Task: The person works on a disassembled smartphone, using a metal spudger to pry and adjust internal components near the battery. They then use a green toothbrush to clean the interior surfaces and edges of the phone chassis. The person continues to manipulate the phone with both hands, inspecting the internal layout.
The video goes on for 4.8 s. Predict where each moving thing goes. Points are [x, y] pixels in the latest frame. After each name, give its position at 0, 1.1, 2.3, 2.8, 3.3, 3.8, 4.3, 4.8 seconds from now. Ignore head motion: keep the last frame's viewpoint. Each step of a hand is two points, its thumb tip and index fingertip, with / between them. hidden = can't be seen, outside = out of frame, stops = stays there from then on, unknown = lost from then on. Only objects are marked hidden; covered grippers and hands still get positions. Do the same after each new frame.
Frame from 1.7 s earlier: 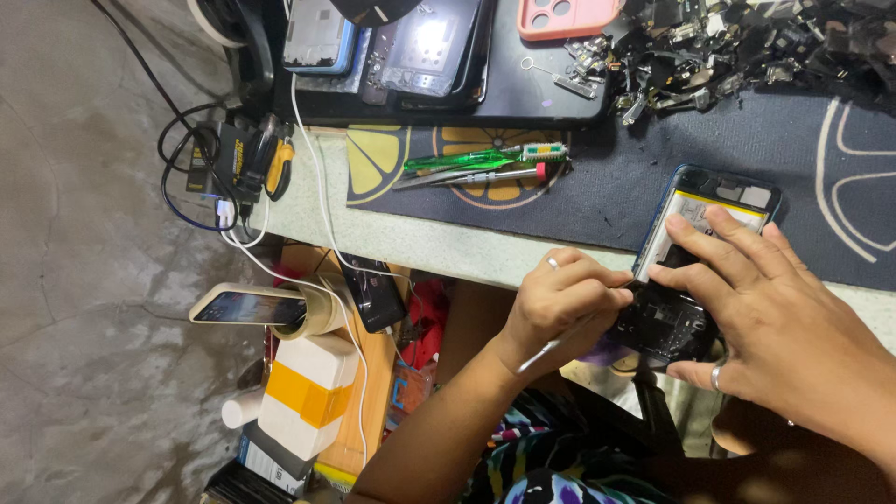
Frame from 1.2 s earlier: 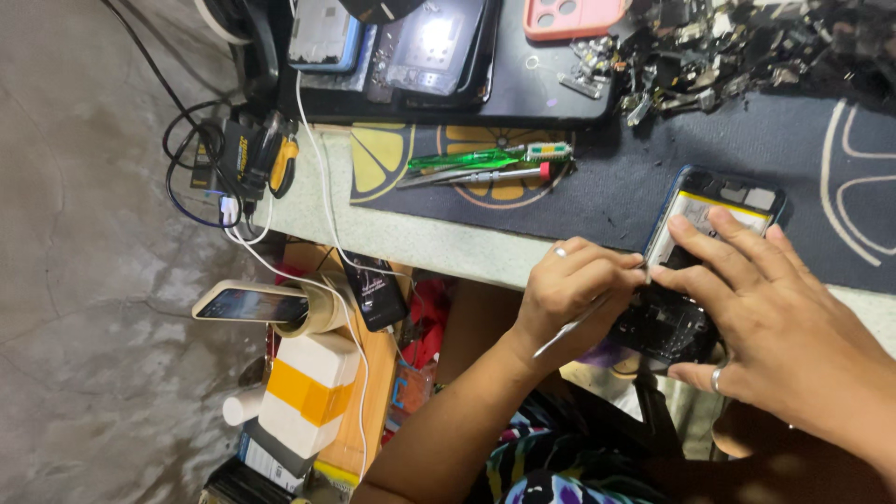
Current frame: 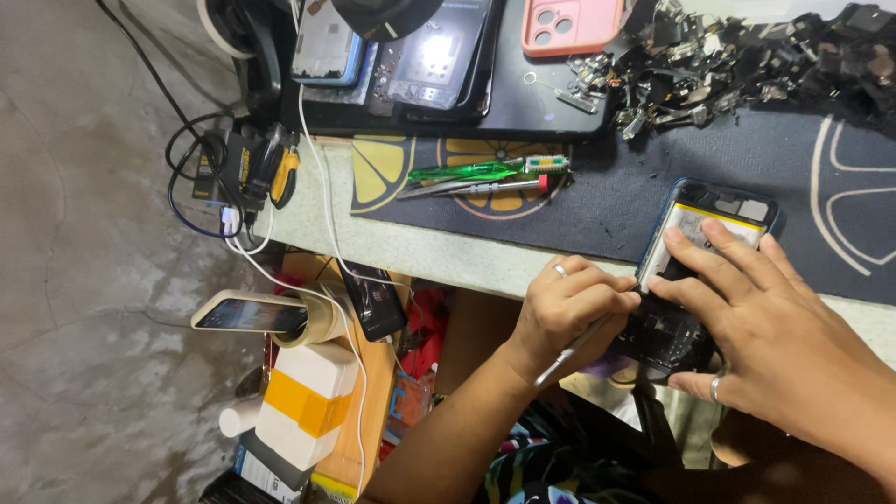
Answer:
opened blue smartphone: [694, 276] [716, 298] [712, 300] [725, 311] [737, 310] [725, 311] [724, 305] [718, 304]
metal spudger: [587, 336] [596, 340] [593, 339] [589, 366] [594, 370] [586, 363] [603, 346] [608, 341]
left hand: [635, 302]/[626, 304] [643, 315]/[637, 311] [641, 317]/[633, 315] [640, 345]/[633, 345] [646, 346]/[640, 348] [645, 344]/[633, 346] [653, 316]/[650, 315] [656, 311]/[650, 310]
right hand: [678, 382]/[664, 280] [670, 406]/[674, 294] [675, 404]/[672, 296] [659, 315]/[666, 280] [659, 294]/[667, 287] [699, 365]/[707, 370] [689, 380]/[708, 273] [689, 381]/[705, 278]

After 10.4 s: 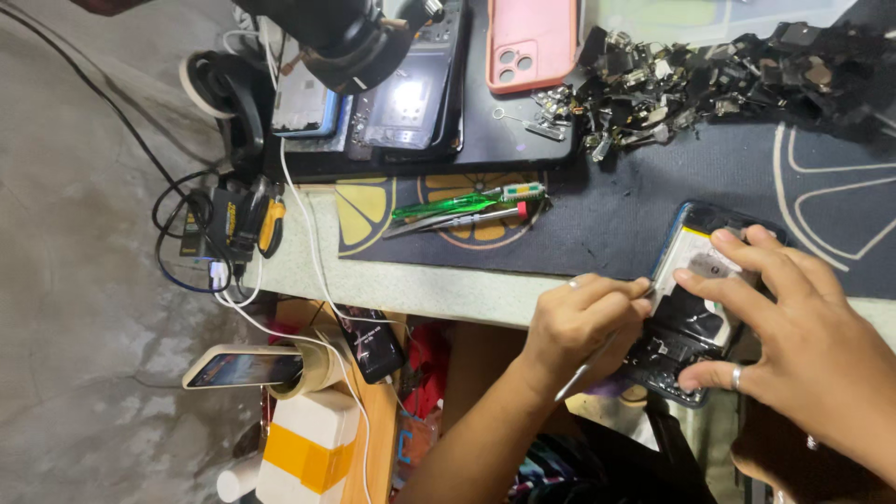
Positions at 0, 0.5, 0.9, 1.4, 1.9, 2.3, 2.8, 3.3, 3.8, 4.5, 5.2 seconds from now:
metal spudger: [602, 346] [607, 335] [613, 335] [617, 334] [606, 338] [601, 400] [599, 400] [603, 404] [600, 388] [599, 361] [607, 339]
left hand: [649, 300]/[633, 310] [651, 298]/[635, 309] [655, 296]/[639, 306] [656, 289]/[636, 307] [654, 296]/[644, 298] [640, 357]/[627, 361] [636, 357]/[625, 358] [634, 355]/[629, 357] [634, 350]/[640, 342] [641, 320]/[634, 326] [643, 303]/[630, 314]
right hand: [687, 378]/[685, 276] [690, 378]/[677, 289] [691, 381]/[684, 285] [692, 383]/[684, 288] [693, 387]/[686, 290] [690, 305]/[693, 263] [645, 268]/[659, 263] [659, 262]/[669, 260] [695, 325]/[704, 281] [689, 354]/[710, 320] [688, 350]/[714, 308]

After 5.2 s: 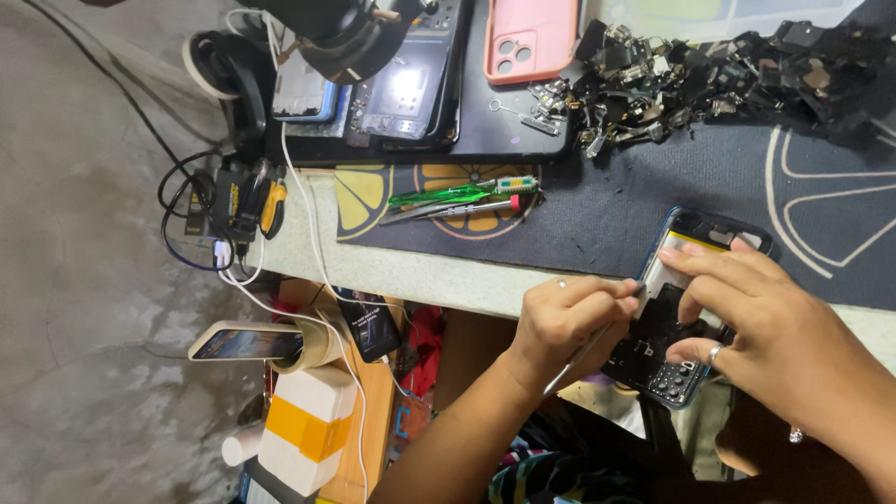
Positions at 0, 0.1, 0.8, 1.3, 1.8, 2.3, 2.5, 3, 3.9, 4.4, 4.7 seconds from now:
metal spudger: [592, 339] [587, 354] [595, 356] [552, 321] [576, 372] [572, 358] [565, 362] [575, 374] [588, 328] [593, 333] [605, 329]
left hand: [629, 306]/[616, 316] [629, 317]/[619, 327] [643, 315]/[620, 332] [608, 288]/[588, 288] [620, 382]/[573, 382] [618, 360]/[610, 379] [617, 362]/[609, 381] [624, 374]/[613, 392] [637, 305]/[627, 297] [634, 305]/[632, 293] [638, 296]/[636, 286]
right hand: [671, 353]/[699, 313] [675, 354]/[698, 298] [684, 307]/[680, 269] [698, 301]/[704, 296] [631, 333]/[644, 313] [641, 307]/[615, 269] [664, 260]/[680, 195] [681, 215]/[690, 217] [693, 323]/[707, 258] [690, 318]/[694, 260] [688, 320]/[695, 263]

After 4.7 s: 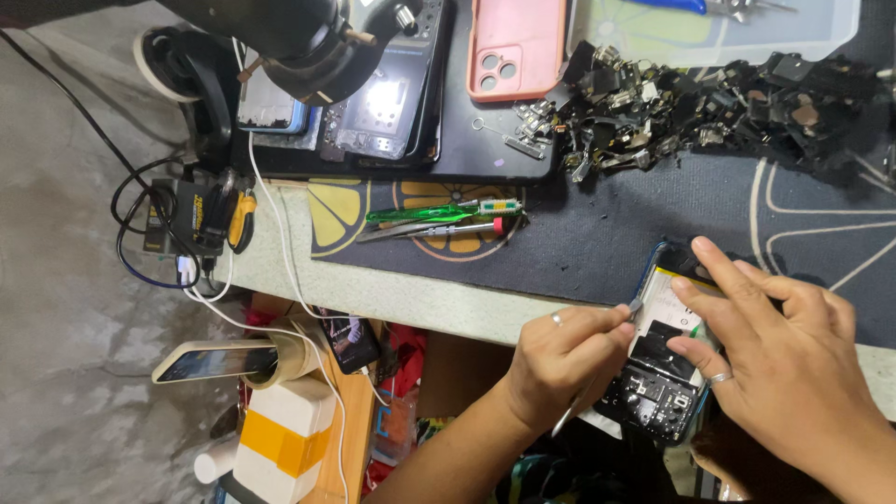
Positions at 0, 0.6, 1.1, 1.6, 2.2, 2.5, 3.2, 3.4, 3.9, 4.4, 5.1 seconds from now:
metal spudger: [594, 371] [588, 366] [589, 366] [589, 366] [589, 338] [589, 366] [584, 373] [591, 364] [592, 366] [592, 367] [598, 363]
left hand: [627, 335]/[625, 327] [627, 330]/[620, 329] [627, 332]/[614, 336] [634, 333]/[618, 334] [632, 320]/[621, 308] [628, 330]/[620, 329] [627, 338]/[617, 340] [631, 328]/[621, 332] [631, 328]/[624, 330] [637, 330]/[626, 332] [641, 322]/[628, 331]

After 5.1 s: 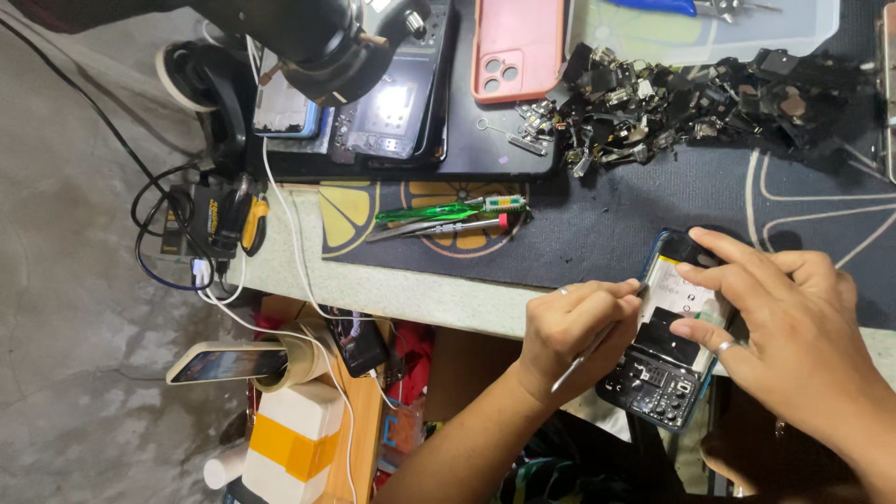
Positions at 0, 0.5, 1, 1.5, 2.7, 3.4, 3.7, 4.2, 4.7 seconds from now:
opened blue smartphone: [673, 329] [669, 325] [670, 331] [670, 328] [682, 340] [659, 326] [674, 334] [683, 319] [652, 308]
metal spudger: [596, 340] [594, 346] [601, 347] [599, 346] [623, 284] [571, 244] [554, 259] stops
green toothbrush: [451, 210] [451, 210] [451, 210] [451, 210] [451, 210] [451, 210] [473, 218] [471, 215] [572, 303]
left hand: [636, 300]/[623, 308] [631, 307]/[621, 313] [637, 302]/[623, 312] [636, 305]/[620, 315] [650, 246]/[631, 251] [594, 254]/[556, 221] [462, 225]/[460, 210] [439, 249]/[445, 233] [533, 348]/[543, 322]
right hand: [677, 335]/[685, 277] [674, 333]/[685, 276] [676, 339]/[685, 282] [674, 334]/[685, 279] [683, 338]/[701, 265] [674, 328]/[689, 271] [678, 326]/[733, 264] [727, 323]/[758, 322] [689, 334]/[726, 325]

